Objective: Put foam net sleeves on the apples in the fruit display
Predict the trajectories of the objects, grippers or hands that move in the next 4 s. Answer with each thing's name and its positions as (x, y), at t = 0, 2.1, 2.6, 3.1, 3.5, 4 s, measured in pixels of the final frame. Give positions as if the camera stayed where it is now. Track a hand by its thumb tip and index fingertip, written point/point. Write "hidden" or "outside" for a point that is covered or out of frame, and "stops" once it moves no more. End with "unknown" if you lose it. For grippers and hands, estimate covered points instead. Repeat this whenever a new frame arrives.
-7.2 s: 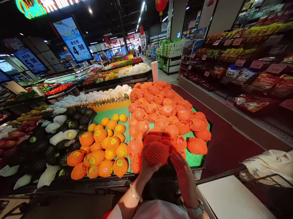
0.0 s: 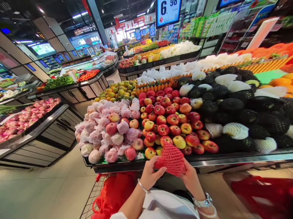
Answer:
red foam net sleeve: (171, 159) hidden hidden (206, 132) (205, 130) (196, 130)
red apple: hidden (160, 111) (174, 115) (189, 129) (191, 133) (190, 132)
left hand: (167, 167)/(167, 161) (163, 116)/(161, 105) (173, 115)/(166, 110) (195, 128)/(186, 124) (198, 134)/(185, 126) (184, 131)/(178, 127)

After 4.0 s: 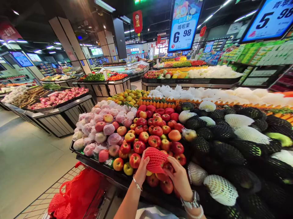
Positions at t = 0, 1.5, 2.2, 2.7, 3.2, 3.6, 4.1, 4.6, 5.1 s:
red foam net sleeve: (155, 159) (163, 156) (163, 111) (151, 113) stops
red apple: (156, 161) (164, 158) (164, 112) hidden hidden hidden hidden hidden hidden
red foam net sleeve: hidden hidden hidden hidden hidden (107, 139) (139, 158) (157, 158) (151, 157)
left hand: (148, 156)/(151, 150) (156, 160)/(161, 156) (96, 179)/(98, 176) (76, 201)/(78, 205) unknown
right hand: (166, 166)/(163, 158) (165, 162)/(168, 151) (160, 112)/(165, 110) (146, 115)/(153, 108) unknown

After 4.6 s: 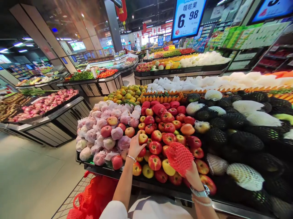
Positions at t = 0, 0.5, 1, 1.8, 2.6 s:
red foam net sleeve: (179, 158) (173, 157) (164, 164) (163, 159) (164, 158)
red-yellow apple: hidden (151, 148) (159, 162) (163, 157) (165, 155)
left hand: (146, 144)/(143, 133) (148, 145)/(148, 140) (158, 159)/(162, 153) (149, 150)/(155, 143) (160, 161)/(159, 142)
right hand: (176, 163)/(176, 156) (171, 164)/(173, 156) (160, 174)/(159, 154) (168, 170)/(169, 144) (162, 162)/(166, 146)

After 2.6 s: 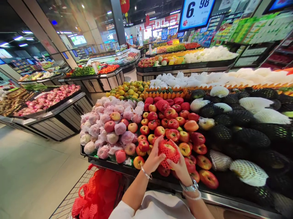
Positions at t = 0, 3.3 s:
left hand: (165, 156)/(163, 137) (84, 163)/(72, 168)
right hand: (166, 157)/(170, 142) (172, 136)/(168, 132)

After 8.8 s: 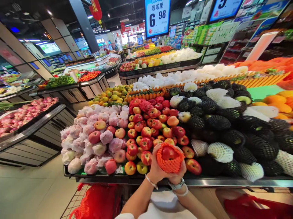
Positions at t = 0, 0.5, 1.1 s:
orange foam net sleeve: (170, 159) (162, 155) (166, 159)
red apple: (169, 154) (162, 154) (166, 158)
left hand: (178, 180)/(159, 144) (156, 158)/(157, 147) (162, 165)/(157, 144)

